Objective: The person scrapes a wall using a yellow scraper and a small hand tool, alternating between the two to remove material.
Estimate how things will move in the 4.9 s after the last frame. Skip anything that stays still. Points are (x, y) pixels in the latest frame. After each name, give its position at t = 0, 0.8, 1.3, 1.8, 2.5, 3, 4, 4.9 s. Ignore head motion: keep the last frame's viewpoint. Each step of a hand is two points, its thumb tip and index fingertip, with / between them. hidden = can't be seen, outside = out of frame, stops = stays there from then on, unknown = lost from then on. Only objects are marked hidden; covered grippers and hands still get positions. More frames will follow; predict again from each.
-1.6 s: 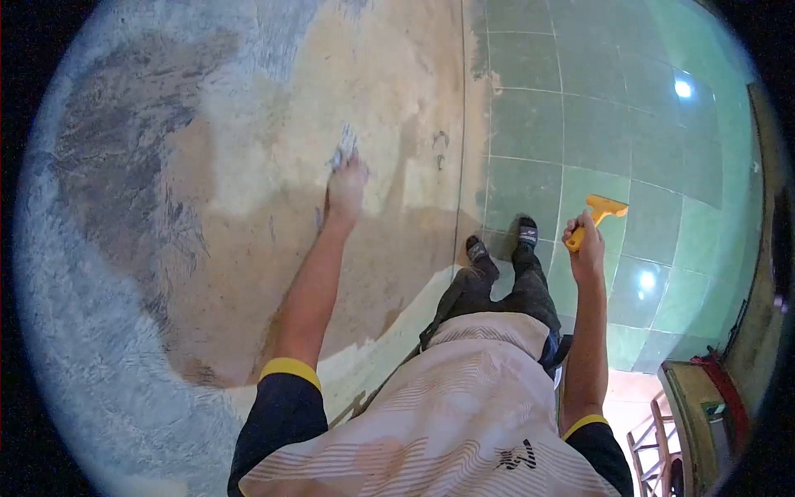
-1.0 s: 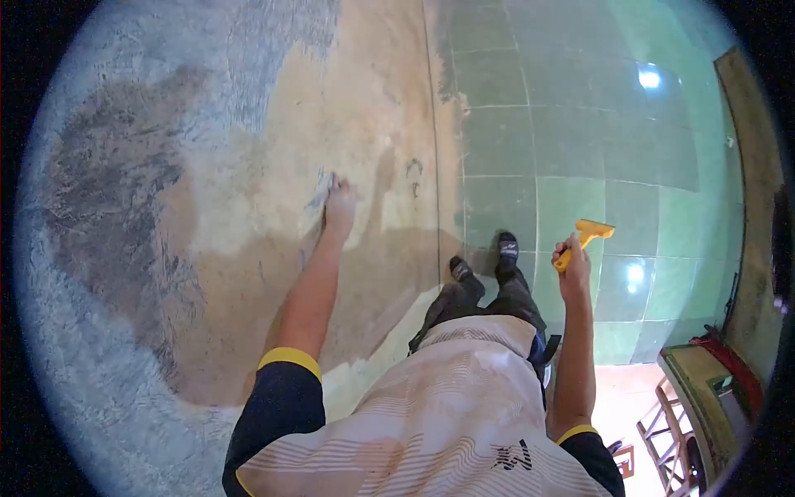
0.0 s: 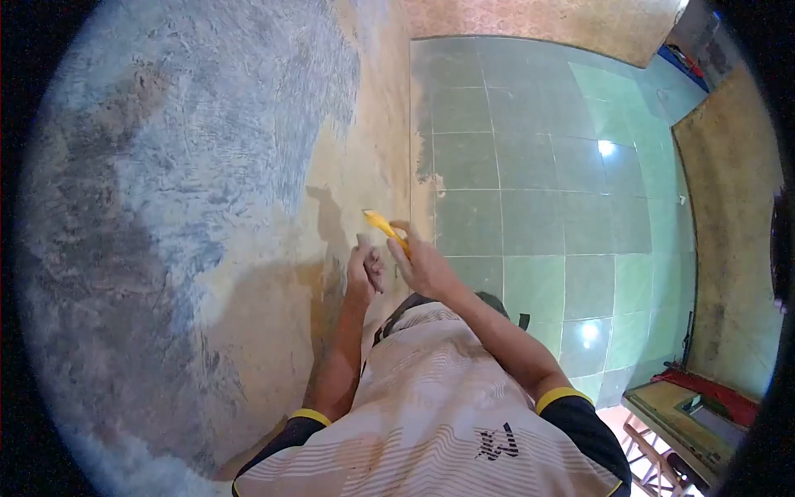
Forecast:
yellow scraper: (386, 229) (338, 216) (329, 236) (333, 238) (329, 255) (332, 259) (338, 246) (338, 220)
left hand: (359, 244)/(371, 247) (328, 227)/(356, 226) (328, 265)/(327, 246) (344, 249)/(337, 236) (333, 283)/(315, 275) (316, 281)/(320, 275) (315, 263)/(322, 262) (350, 226)/(344, 212)
right hand: (391, 248)/(397, 227) (348, 225)/(350, 204) (348, 230)/(348, 209) (346, 243)/(346, 219) (350, 250)/(350, 229) (349, 254)/(350, 232) (351, 248)/(353, 227) (345, 230)/(346, 205)

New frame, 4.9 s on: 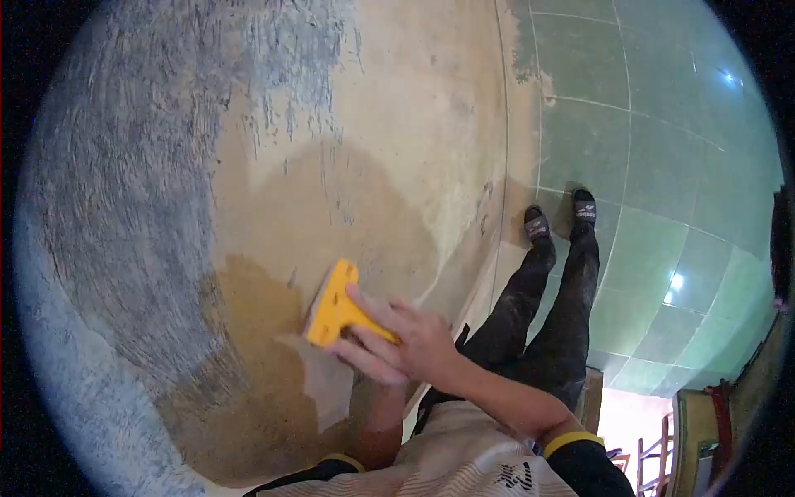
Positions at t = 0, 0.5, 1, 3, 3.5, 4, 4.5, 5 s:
yellow scraper: (344, 309) (332, 264) (343, 297) (337, 234) (338, 207) (341, 238) (332, 184) (337, 193)
left hand: (375, 297)/(357, 286) (330, 308)/(339, 279) (393, 285)/(360, 285) (366, 256)/(346, 226) (347, 257)/(339, 231) (391, 247)/(364, 226) (330, 228)/(335, 210) (320, 223)/(343, 204)
right hand: (360, 326)/(356, 278) (351, 301)/(347, 249) (359, 319)/(352, 264) (361, 266)/(351, 209) (349, 223)/(348, 163) (361, 269)/(353, 207) (350, 219)/(346, 161) (356, 229)/(354, 174)

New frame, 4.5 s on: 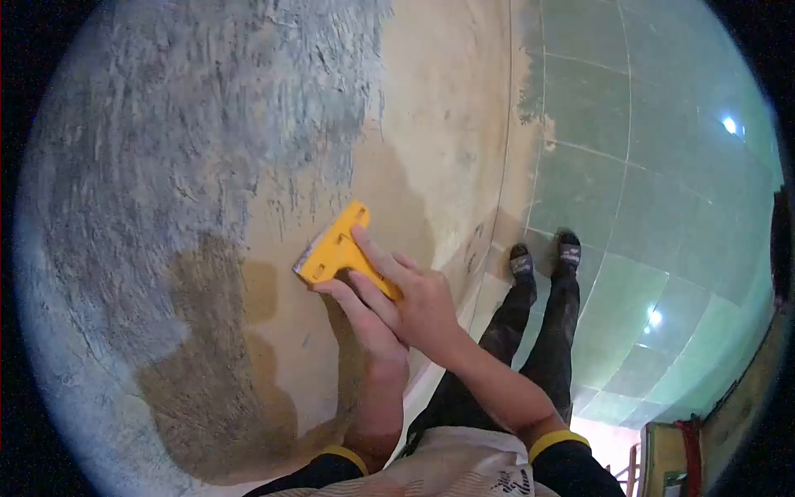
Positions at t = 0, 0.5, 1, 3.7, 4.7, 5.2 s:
yellow scraper: (344, 251) (347, 257) (351, 274) (370, 156) (374, 165) (371, 166)
left hand: (339, 287)/(342, 265) (329, 281)/(349, 260) (356, 293)/(342, 270) (347, 191)/(373, 155) (372, 191)/(369, 161) (363, 213)/(378, 191)
right hand: (361, 293)/(362, 241) (364, 297)/(366, 247) (368, 300)/(369, 251) (384, 187)/(387, 136) (393, 170)/(396, 125) (395, 160)/(396, 112)

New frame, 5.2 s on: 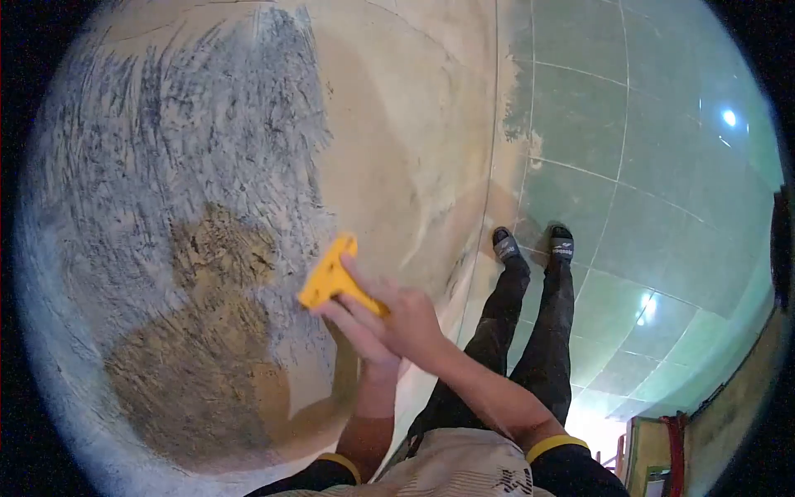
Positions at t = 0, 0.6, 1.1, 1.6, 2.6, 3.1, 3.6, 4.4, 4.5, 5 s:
yellow scraper: (338, 280) (342, 288) (335, 213) (339, 244) (335, 199) (336, 263) (324, 200) (349, 253) (344, 256) (339, 232)
left hand: (339, 304)/(350, 280) (308, 309)/(338, 268) (351, 266)/(334, 252) (328, 257)/(322, 233) (341, 243)/(325, 231) (351, 260)/(337, 246) (311, 261)/(319, 227) (380, 274)/(367, 260) (379, 267)/(365, 256) (345, 269)/(337, 244)
right hand: (353, 301)/(349, 254) (356, 306)/(352, 262) (349, 253)/(349, 204) (353, 264)/(348, 214) (346, 237)/(343, 182) (352, 278)/(343, 226) (335, 241)/(331, 184) (358, 275)/(353, 226) (360, 285)/(352, 238) (349, 268)/(346, 219)

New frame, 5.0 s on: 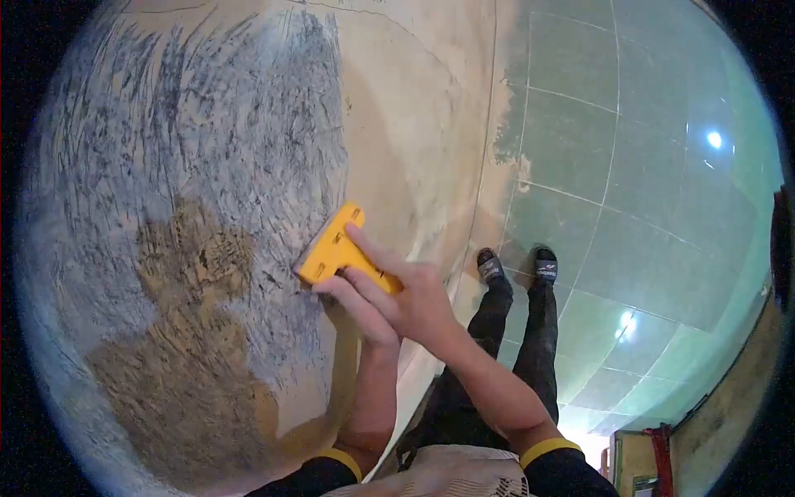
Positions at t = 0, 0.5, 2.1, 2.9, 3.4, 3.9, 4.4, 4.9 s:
yellow scraper: (343, 251) (348, 263) (338, 251) (340, 229) (341, 237) (337, 247) (385, 321) (481, 386)
left hand: (344, 288)/(339, 263) (356, 278)/(366, 264) (344, 295)/(323, 277) (320, 271)/(335, 239) (322, 244)/(346, 217) (298, 274)/(333, 228) (355, 338)/(393, 319) (472, 417)/(476, 404)
right hand: (356, 289)/(354, 239) (365, 292)/(359, 244) (352, 286)/(351, 238) (357, 264)/(356, 219) (357, 258)/(357, 213) (347, 272)/(347, 216) (394, 338)/(393, 308) (483, 415)/(478, 400)

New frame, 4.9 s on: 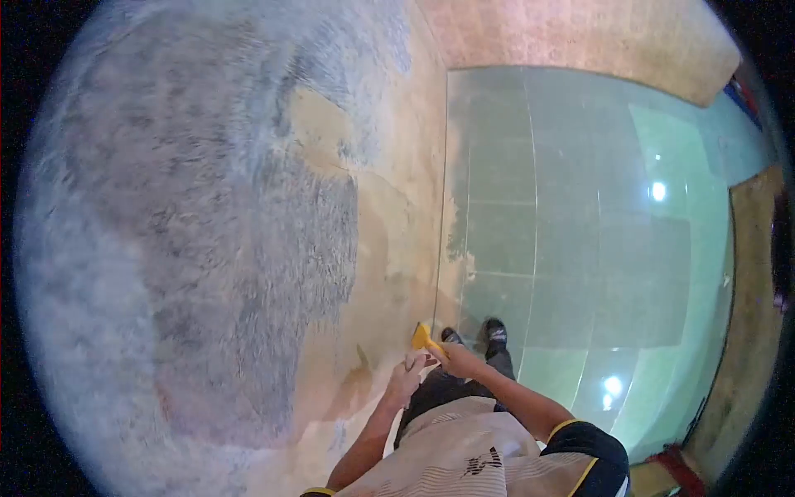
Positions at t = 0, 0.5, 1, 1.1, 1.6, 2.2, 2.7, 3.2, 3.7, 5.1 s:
yellow scraper: (425, 339) (530, 294) (597, 188) (607, 161) (533, 92) (532, 130) (504, 96) (496, 159) (459, 236) (422, 227)
small grey sanding pad: (411, 362) (470, 356) (575, 240) (586, 209) (566, 152) (579, 156) (552, 126) (546, 174) (487, 297) (385, 255)
left hand: (422, 356)/(427, 361) (466, 319)/(481, 327) (563, 192)/(579, 207) (569, 164)/(586, 178) (533, 116)/(556, 130) (568, 167)/(558, 168) (560, 144)/(544, 147) (559, 183)/(537, 187) (497, 278)/(496, 283) (386, 251)/(386, 253)
right hand: (428, 354)/(427, 356) (519, 314)/(525, 331) (572, 220)/(581, 234) (584, 194)/(595, 200) (544, 126)/(555, 123) (560, 153)/(559, 141) (536, 127)/(534, 126) (531, 180)/(534, 184) (468, 229)/(487, 252) (413, 240)/(415, 254)

